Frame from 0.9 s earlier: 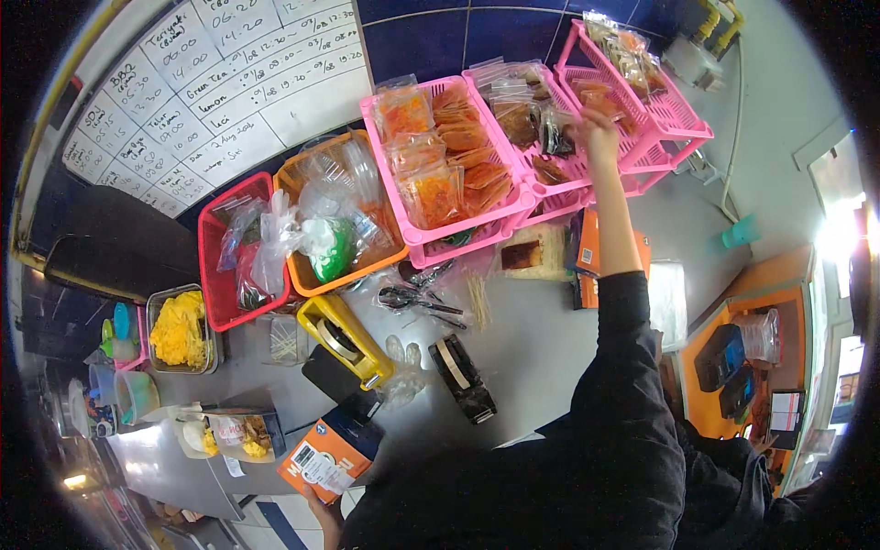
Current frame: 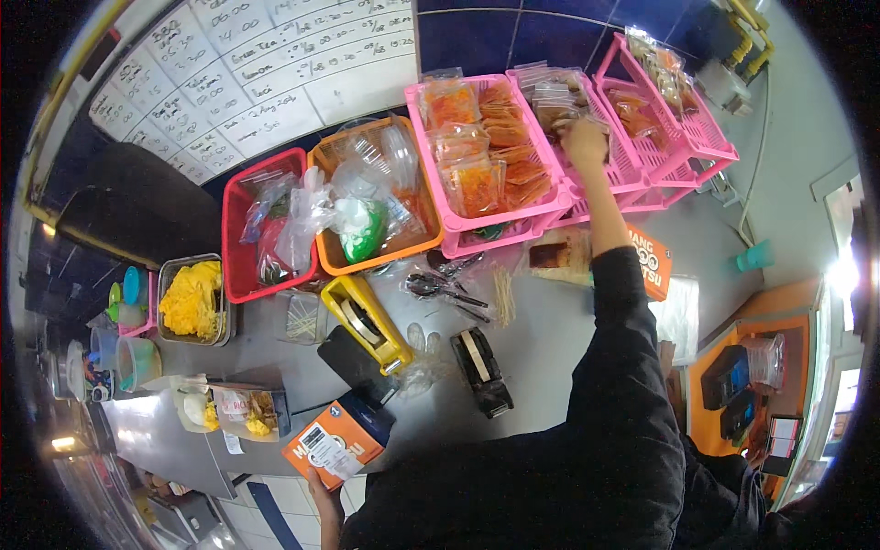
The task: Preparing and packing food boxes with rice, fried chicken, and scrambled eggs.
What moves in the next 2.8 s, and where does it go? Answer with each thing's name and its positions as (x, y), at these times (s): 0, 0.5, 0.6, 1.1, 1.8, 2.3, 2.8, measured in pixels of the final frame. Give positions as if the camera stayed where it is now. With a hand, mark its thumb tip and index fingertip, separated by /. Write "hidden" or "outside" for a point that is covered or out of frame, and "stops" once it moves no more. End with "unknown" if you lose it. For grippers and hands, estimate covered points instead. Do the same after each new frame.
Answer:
brown sauce packet: (567, 126) (579, 151) (453, 225) (271, 401) stops
brown sauce packet: (567, 126) (572, 155) (447, 229) (309, 443) (223, 394) stops
thin dark pen: (389, 395) (389, 395) (389, 395) (389, 395) (389, 395) (420, 361) (425, 426)
left hand: (306, 466)/(319, 454) (326, 466)/(326, 453) (317, 471)/(317, 457) (201, 444)/(200, 436) (247, 447)/(243, 437) (248, 446)/(235, 426) (254, 446)/(232, 423)
right hand: (560, 130)/(573, 127) (566, 111)/(533, 100) (396, 213)/(389, 190) (243, 420)/(244, 409) (295, 435)/(297, 426) (335, 414)/(331, 398) (295, 449)/(299, 447)

